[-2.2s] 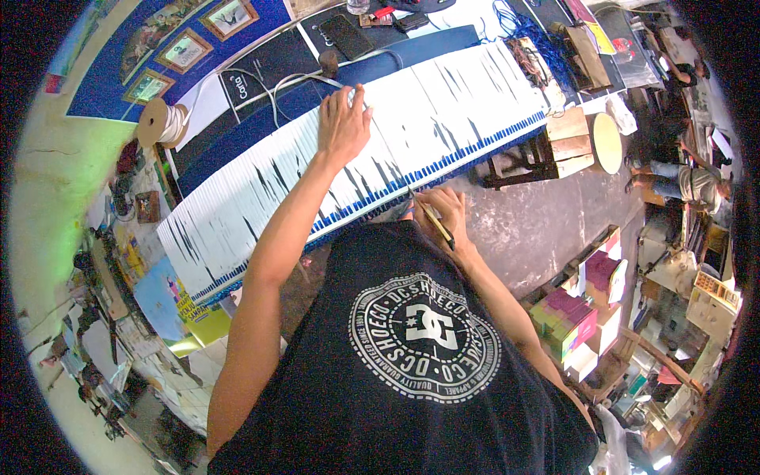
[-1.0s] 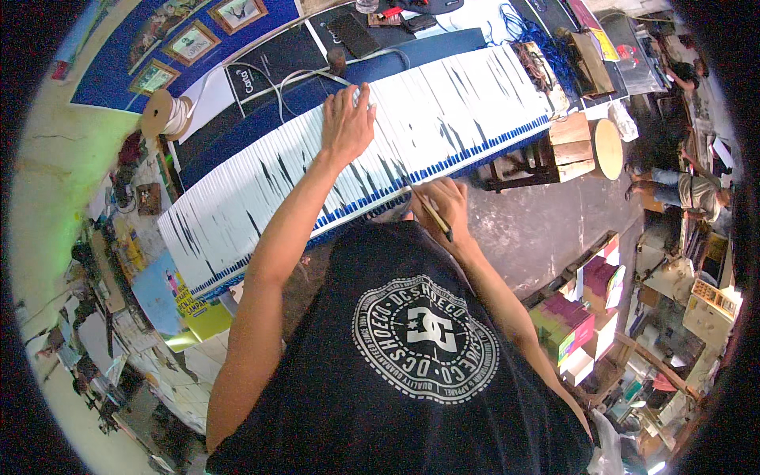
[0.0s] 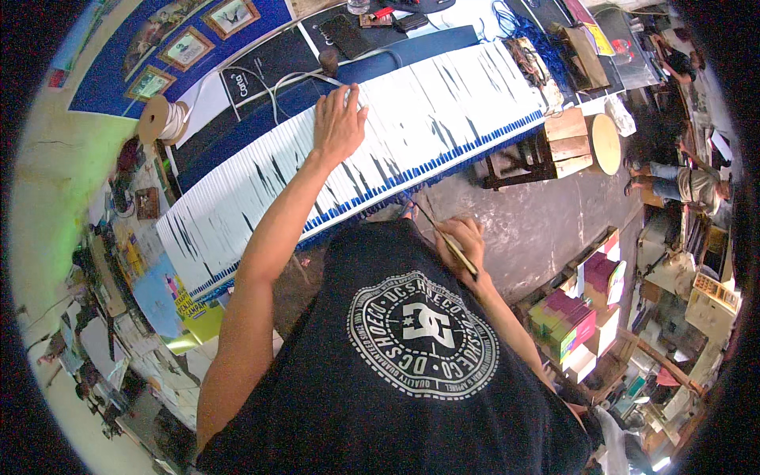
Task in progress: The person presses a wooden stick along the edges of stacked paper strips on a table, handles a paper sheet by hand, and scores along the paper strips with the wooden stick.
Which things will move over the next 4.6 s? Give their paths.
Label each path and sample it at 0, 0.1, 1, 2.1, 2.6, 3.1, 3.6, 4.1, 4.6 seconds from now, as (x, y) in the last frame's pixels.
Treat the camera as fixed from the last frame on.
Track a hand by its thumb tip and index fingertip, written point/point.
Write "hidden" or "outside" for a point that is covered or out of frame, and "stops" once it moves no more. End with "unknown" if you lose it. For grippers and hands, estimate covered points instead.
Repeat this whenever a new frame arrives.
yellow and black stick-like cutter: (455, 249) (470, 259) hidden (478, 242) (501, 225) (434, 182) (433, 181) (451, 190) (477, 191)
blue bookmark ribbon: hidden hidden hidden hidden hidden hidden (399, 214) (400, 236) (399, 203)
blue bookmark ribbon: hidden hidden hidden hidden hidden hidden (410, 195) (420, 196) (440, 198)
left hand: (366, 110)/(354, 85) (366, 111)/(354, 86) (373, 114)/(360, 93) (396, 163)/(387, 141) (403, 195)/(393, 192) (399, 207)/(397, 202) (396, 214)/(400, 212) (411, 264)/(414, 260) (397, 270)/(390, 262)
right hand: (438, 234)/(439, 228) (449, 241)/(451, 234) (465, 264)/(467, 263) (477, 224)/(458, 211) (497, 206)/(482, 199) (417, 190)/(409, 196) (418, 193)/(411, 194) (439, 204)/(433, 203) (464, 201)/(468, 205)

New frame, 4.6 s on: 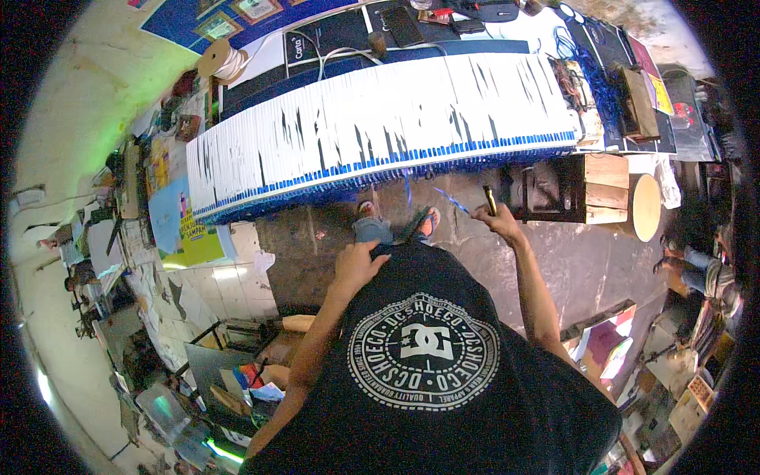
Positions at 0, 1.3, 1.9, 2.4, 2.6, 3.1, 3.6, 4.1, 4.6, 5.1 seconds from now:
yellow and black stick-like cutter: (492, 205) (427, 172) (424, 171) (420, 167) (420, 167) (424, 199) (424, 212) (423, 216) (420, 214) (455, 244)
left hand: (385, 253)/(382, 244) (393, 117)/(390, 90) stops
right hand: (476, 211)/(479, 217) (412, 157)/(415, 148) (410, 155)/(413, 145) (407, 151)/(410, 141) (406, 152)/(409, 143) (408, 180)/(411, 171) (411, 192)/(413, 179) (412, 192)/(412, 183) (410, 191)/(411, 184) (444, 227)/(447, 221)

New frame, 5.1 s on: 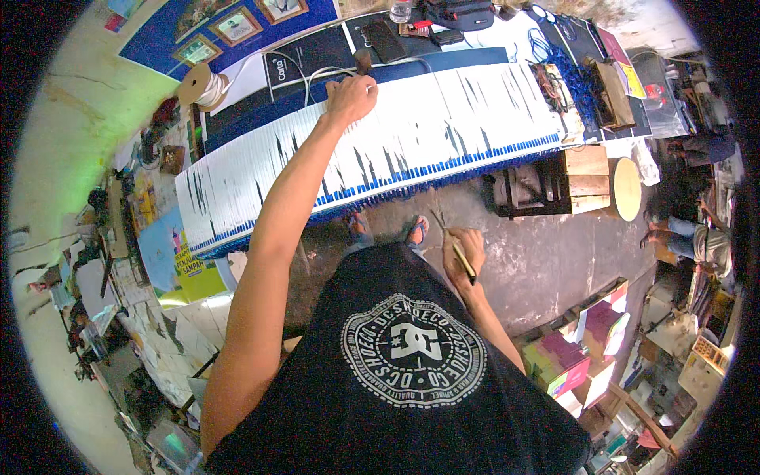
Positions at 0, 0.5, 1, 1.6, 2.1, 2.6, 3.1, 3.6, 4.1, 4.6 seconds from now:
yellow and black stick-like cutter: (460, 253) (500, 267) (505, 266) (490, 242) (515, 248) (510, 272) (501, 284) (483, 252) (461, 216) (514, 265)
white paper book block: (378, 133) (382, 126) (385, 125) (385, 139) (383, 150) (388, 153) (393, 159) (401, 171) (388, 160) (358, 200)
left hand: (376, 89)/(373, 84) (376, 70)/(361, 75) (379, 72)/(363, 68) (394, 93)/(360, 75) (381, 103)/(355, 84) (379, 99)/(349, 76) (380, 93)/(345, 68) (378, 108)/(331, 83) (344, 61)/(286, 47) (285, 67)/(226, 50)
right hand: (448, 238)/(450, 232) (498, 244)/(498, 229) (502, 244)/(501, 231) (484, 223)/(475, 210) (508, 227)/(499, 215) (504, 256)/(497, 244) (493, 270)/(487, 258) (422, 215)/(424, 198) (443, 215)/(440, 201) (492, 254)/(487, 234)

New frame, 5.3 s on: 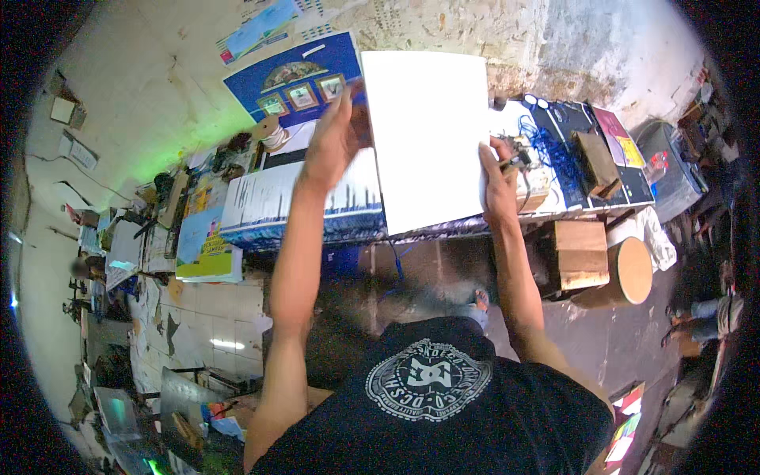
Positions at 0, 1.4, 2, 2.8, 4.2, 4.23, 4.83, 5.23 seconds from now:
yellow and black stick-like cutter: (513, 162) (641, 153) (638, 148) (646, 153) (576, 163) (577, 166) (613, 362) (544, 445)
white paper book block: (427, 140) (596, 127) (594, 126) (606, 129) (545, 125) (547, 127) (634, 312) (581, 415)
thin dark binding scrap strip: hidden (594, 186) (593, 185) (554, 168) hidden hidden hidden hidden
left hand: (350, 97)/(376, 89) (570, 173)/(574, 188) (571, 172)/(573, 187) (550, 162)/(552, 175) (358, 322)/(361, 329) (358, 316)/(361, 323) (439, 256)/(433, 262) (506, 283)/(496, 283)
right hand: (481, 146)/(480, 137) (625, 138)/(619, 134) (620, 135)/(614, 132) (631, 140)/(625, 136) (561, 151)/(545, 141) (563, 154)/(546, 141) (625, 345)/(627, 329) (558, 436)/(561, 430)

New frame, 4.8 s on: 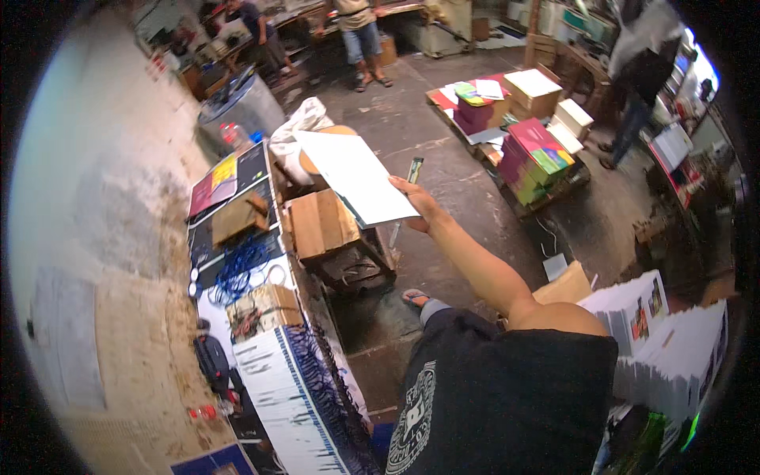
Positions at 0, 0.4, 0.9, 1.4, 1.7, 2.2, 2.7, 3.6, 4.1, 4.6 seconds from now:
yellow and black stick-like cutter: (410, 184) (509, 198) hidden hidden hidden hidden hidden (374, 136) (343, 182) (389, 218)
white paper book block: (356, 178) (475, 173) (547, 279) (532, 190) (486, 136) (455, 109) (447, 106) (359, 164) (327, 206) (332, 219)
thin dark binding scrap strip: hidden hidden hidden (341, 143) (319, 133) (283, 102) hidden hidden hidden hidden
left hand: (360, 373)/(368, 376) (368, 303)/(370, 311) (352, 225)/(348, 233) (345, 145)/(339, 148) (314, 116)/(311, 121) (280, 104)/(279, 105) (304, 127)/(284, 132) (447, 248)/(454, 255) (516, 304)/(518, 301) (403, 426)/(399, 432)
right hand: (390, 178)/(375, 179) (496, 189)/(490, 187) (549, 300)/(546, 295) (546, 204)/(540, 204) (505, 142)/(501, 145) (464, 103)/(465, 111) (457, 96)/(461, 106) (371, 147)/(369, 152) (338, 191)/(339, 193) (385, 223)/(387, 220)

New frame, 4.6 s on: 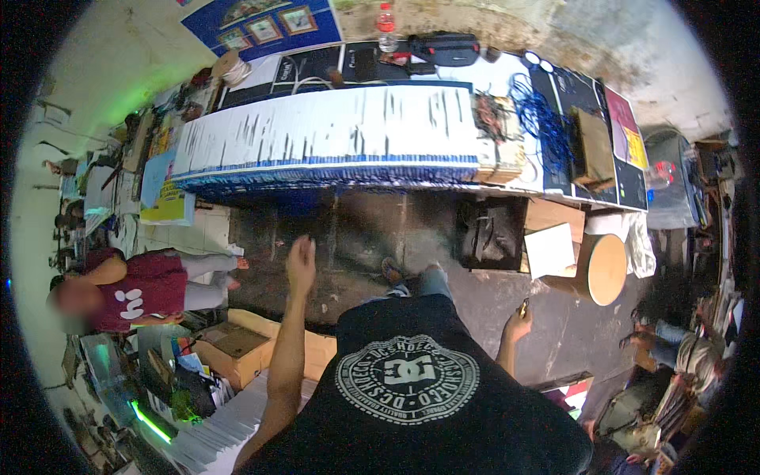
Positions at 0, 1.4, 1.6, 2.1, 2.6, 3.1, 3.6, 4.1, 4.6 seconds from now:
yellow and black stick-like cutter: (524, 310) (349, 160) (320, 211) (315, 203) (325, 204) (345, 253) (313, 176) (305, 182) (301, 183)
left hand: (311, 244)/(306, 235) (326, 93)/(325, 103) (323, 91)/(325, 105) (322, 91)/(326, 103) (323, 100)/(326, 106) (315, 115)/(317, 99) stops
right hand: (522, 304)/(522, 306) (356, 147)/(357, 138) (320, 186)/(325, 182) (316, 198)/(315, 193) (319, 204)/(320, 194) (356, 236)/(354, 226) (305, 157)/(313, 153) (300, 165)/(306, 157) (299, 166)/(305, 159)

